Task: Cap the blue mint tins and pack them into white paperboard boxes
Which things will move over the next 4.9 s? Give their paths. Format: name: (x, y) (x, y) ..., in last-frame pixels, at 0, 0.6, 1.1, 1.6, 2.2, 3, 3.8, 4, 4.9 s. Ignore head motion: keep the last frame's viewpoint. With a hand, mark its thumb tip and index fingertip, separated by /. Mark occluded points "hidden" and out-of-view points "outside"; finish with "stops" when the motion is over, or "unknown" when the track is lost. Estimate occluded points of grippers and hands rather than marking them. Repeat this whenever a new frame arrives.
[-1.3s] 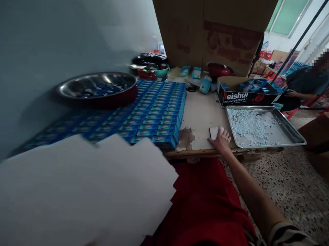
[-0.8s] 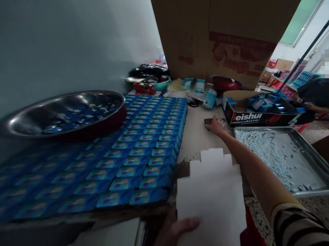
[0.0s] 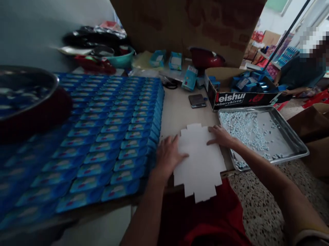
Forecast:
stack of white paperboard blanks: (198, 161) (195, 164) hidden hidden (195, 134) stops
white and blue paperboard box: hidden hidden (201, 158) (204, 180) (201, 180) (205, 181) (206, 198) (184, 171) (205, 196)
left hand: (186, 153)/(178, 137) (184, 145)/(182, 130) (186, 131)/(176, 129) (183, 154)/(187, 146) (191, 145)/(188, 142) (191, 153)/(192, 143) (151, 171)/(154, 145) (189, 166)/(181, 136) (198, 178)/(196, 167)
right hand: (207, 145)/(208, 131) (207, 144)/(205, 130) (222, 134)/(218, 127) (217, 141)/(214, 134) (205, 145)/(205, 146) (197, 149)/(197, 147) (156, 190)/(154, 198) outside (218, 174)/(211, 158)

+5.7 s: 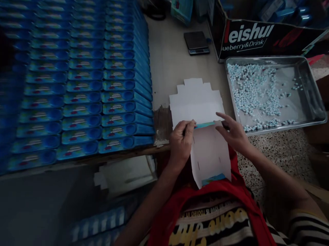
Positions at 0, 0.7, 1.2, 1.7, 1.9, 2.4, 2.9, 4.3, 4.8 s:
white and blue paperboard box: (210, 154) (208, 155) (203, 129) (204, 116) (201, 117) (201, 116) (197, 120) (201, 110) outside
left hand: (193, 122)/(196, 128) (191, 130)/(188, 122) (192, 136)/(194, 136) (200, 121)/(198, 121) (202, 132)/(199, 127) (197, 127)/(195, 130) (204, 111)/(206, 112) (189, 124)/(188, 116) (189, 108)/(178, 87)
right hand: (217, 127)/(215, 113) (199, 126)/(198, 126) (171, 108)/(174, 112) (216, 132)/(208, 126) (211, 131)/(210, 130) (202, 128)/(210, 126) (213, 128)/(207, 129) (219, 119)/(210, 117) outside

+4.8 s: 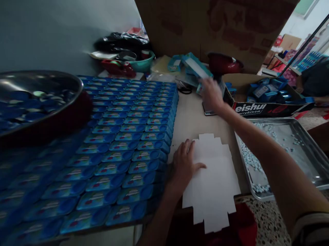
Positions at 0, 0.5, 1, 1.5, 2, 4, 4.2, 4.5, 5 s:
white and blue paperboard box: (197, 68) (201, 82) stops
white and blue paperboard box: hidden hidden (209, 175) (214, 187) (214, 197) (214, 207) (213, 210) (210, 193) (220, 217)
left hand: (201, 162)/(195, 143) (206, 156)/(202, 133) (205, 143)/(202, 135) (196, 151)/(200, 142) (202, 162)/(206, 156) unknown
right hand: (202, 97)/(198, 92) (229, 158)/(230, 146) (218, 152)/(220, 136) (231, 153)/(232, 145) (219, 156)/(215, 156) (187, 174)/(186, 175) outside outside (232, 197)/(220, 181)

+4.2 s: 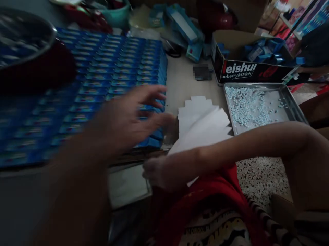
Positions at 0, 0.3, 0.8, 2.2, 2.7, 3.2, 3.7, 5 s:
white and blue paperboard box: (200, 140) (201, 136) (206, 146) (209, 147) (208, 146) (206, 129) (207, 120) (204, 125)
left hand: (178, 122)/(162, 97) (195, 130)/(198, 122) (196, 136)/(196, 130) (198, 126)/(195, 120) (195, 125)/(193, 122) (198, 142)/(200, 140) (204, 126)/(202, 131) (205, 115)/(208, 120)
right hand: (163, 177)/(165, 180) (190, 170)/(177, 176) (217, 138)/(208, 127) (205, 127)/(206, 127) (199, 129)/(198, 131) (182, 115)/(187, 117) (218, 138)/(212, 132) (215, 132)/(209, 133)

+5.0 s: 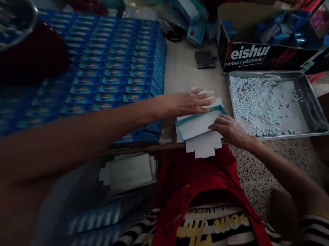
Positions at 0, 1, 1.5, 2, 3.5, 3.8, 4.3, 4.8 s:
white and blue paperboard box: (200, 122) (201, 119) (192, 51) outside outside outside outside hidden
left hand: (203, 111)/(207, 116) (201, 130)/(197, 129) (184, 113)/(172, 101) (198, 102)/(194, 88) (193, 115)/(198, 106) (184, 111)/(190, 104) unknown
right hand: (215, 130)/(208, 130) (208, 129)/(212, 127) (218, 73)/(210, 75) (207, 97)/(206, 84) (216, 111)/(215, 109) (216, 109)/(219, 108) (220, 112)/(223, 110) (220, 119)/(218, 114)

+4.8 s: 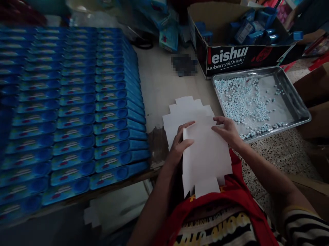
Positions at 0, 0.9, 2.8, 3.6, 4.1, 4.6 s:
white and blue paperboard box: (206, 154) (200, 152) (194, 157) (193, 152) (201, 157) (201, 158)
left hand: (193, 139)/(194, 123) (181, 132)/(166, 117) (167, 136)/(160, 130) (172, 173)/(160, 167) (189, 153)/(186, 132) (188, 151)/(194, 135)
right hand: (214, 127)/(211, 122) (200, 129)/(194, 114) unknown

